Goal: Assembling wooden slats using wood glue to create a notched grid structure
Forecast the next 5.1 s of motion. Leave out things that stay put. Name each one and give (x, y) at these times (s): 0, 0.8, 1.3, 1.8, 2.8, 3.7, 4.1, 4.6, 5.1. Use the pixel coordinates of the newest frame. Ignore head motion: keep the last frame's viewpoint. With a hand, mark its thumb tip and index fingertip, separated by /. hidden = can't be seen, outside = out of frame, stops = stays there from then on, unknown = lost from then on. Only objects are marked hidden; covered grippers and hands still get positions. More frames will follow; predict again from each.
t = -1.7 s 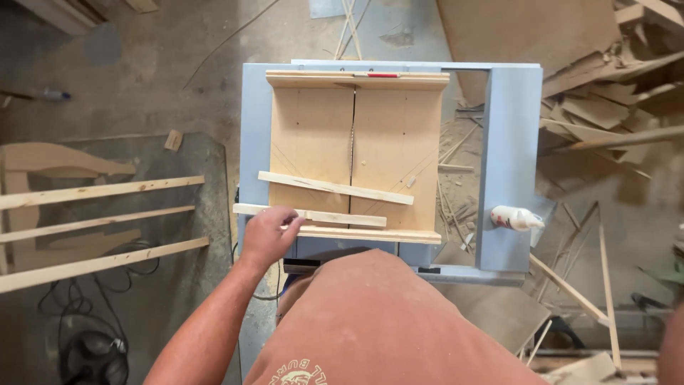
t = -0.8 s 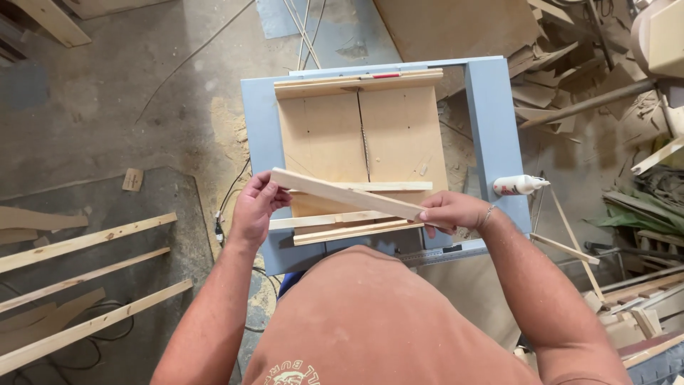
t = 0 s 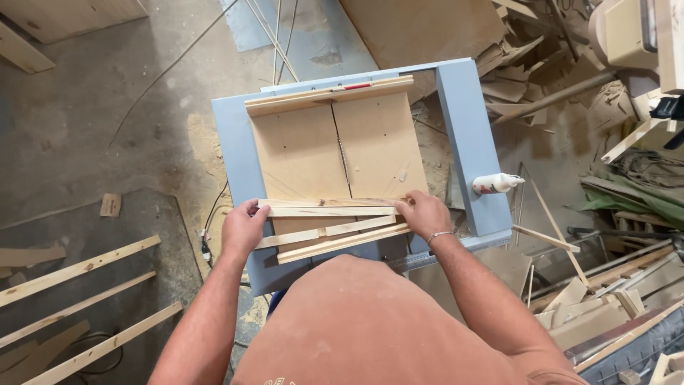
notched wooden slat with knot: (329, 202) (335, 203) (335, 201) (335, 204) (337, 214) (335, 204) stops
plain wooden slat: (332, 212) (338, 212) (337, 211) (337, 212) (339, 225) hidden hidden hidden hidden
left hand: (267, 209)/(258, 203) (266, 214)/(263, 211) (276, 220)/(262, 210) (275, 226)/(265, 204) (279, 225)/(259, 214) (268, 227)/(264, 206) stops
right hand: (394, 205)/(404, 198) (407, 214)/(408, 194) (410, 211)/(409, 192) (408, 212)/(407, 192) (400, 208)/(409, 192) (406, 203)/(400, 183) (393, 204)/(406, 182) (400, 198)/(406, 199) (402, 197)/(407, 199)

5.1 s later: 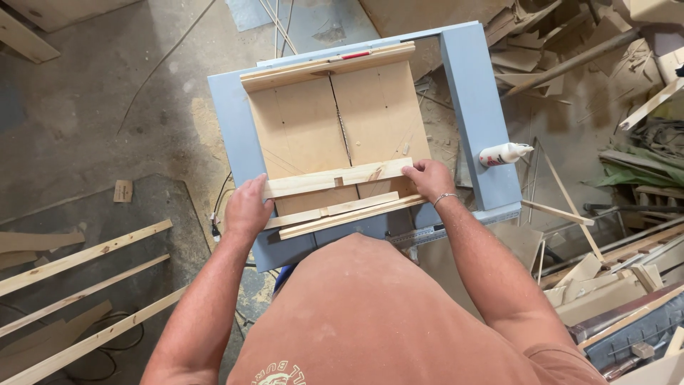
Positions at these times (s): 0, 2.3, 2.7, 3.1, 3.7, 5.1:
red pencil: (351, 56) (351, 56) (351, 56) (344, 66) (401, 171) (338, 196)
left hand: (271, 202)/(263, 177) (136, 314)/(140, 310) (214, 272)/(216, 266) (298, 215)/(293, 212) (318, 197)/(318, 175) (321, 193)/(319, 172)
right hand: (404, 169)/(410, 171) (299, 270)/(319, 238) (335, 94)/(333, 64) (360, 60)/(360, 65) (385, 168)/(384, 172) (334, 203)/(335, 202)

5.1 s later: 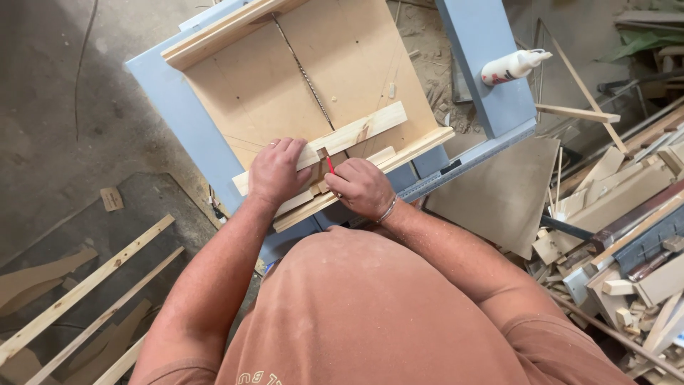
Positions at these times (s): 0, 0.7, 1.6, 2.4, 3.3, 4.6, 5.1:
notched wooden slat with knot: (322, 148) (322, 148) (322, 148) (323, 146) (217, 176) hidden hidden
plain wooden slat: hidden hidden hidden (327, 169) (301, 164) outside outside
red pencil: (331, 168) (326, 166) (330, 173) (345, 180) hidden hidden hidden
left hand: (312, 168)/(303, 146) (313, 171)/(302, 147) (314, 169)/(303, 146) (315, 168)/(304, 147) (229, 233)/(212, 220) unknown
right hand: (329, 183)/(329, 180) (323, 182)/(328, 183) (327, 175)/(324, 174) (331, 178)/(337, 177) (366, 140)/(369, 135) outside outside

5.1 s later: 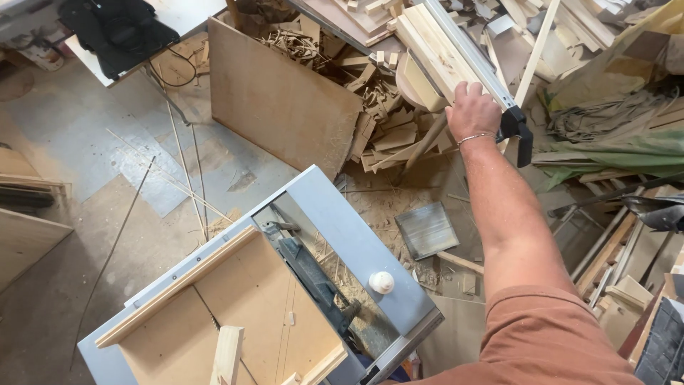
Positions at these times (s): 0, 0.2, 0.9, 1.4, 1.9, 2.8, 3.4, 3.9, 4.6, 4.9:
plain wooden slat: (438, 51) (440, 50) (438, 90) (437, 124) stops
notched wooden slat: (292, 380) (292, 380) (292, 380) (292, 380) (292, 380) (292, 380) (292, 380) (292, 380) outside (255, 376)
white wood glue bottle: (381, 282) (381, 282) (381, 282) (381, 282) (381, 282) (381, 294) (394, 312) (387, 328) stops
right hand: (449, 111)/(465, 85) (449, 111)/(465, 84) (346, 266)/(337, 257) (279, 312)/(273, 310) (263, 317)/(252, 303) (363, 298)/(381, 283) (379, 315)/(399, 304) (349, 360)/(355, 360) outside outside

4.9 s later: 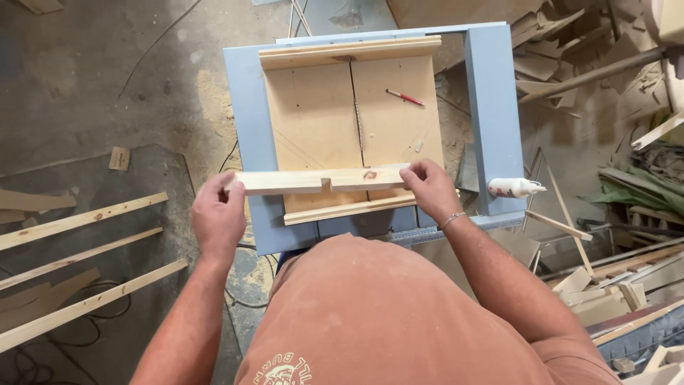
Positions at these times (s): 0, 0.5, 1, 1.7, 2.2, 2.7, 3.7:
notched wooden slat with knot: (332, 169) (329, 165) (329, 162) (333, 157) (338, 152) (338, 152) (341, 165)
notched wooden slat: (325, 181) (329, 174) (328, 168) (332, 163) (337, 158) (337, 158) (337, 173)
left hand: (238, 184)/(234, 173) (272, 178)/(260, 160) (273, 180)/(247, 158) (266, 183)/(257, 163) (262, 168)/(253, 158) (264, 169)/(254, 160) (278, 184)/(262, 160)
right hand: (402, 172)/(407, 172) (400, 168)/(404, 149) (402, 174)/(404, 147) (406, 172)/(405, 154) (416, 161)/(416, 149) (415, 162)/(415, 149) (412, 177)/(413, 160)

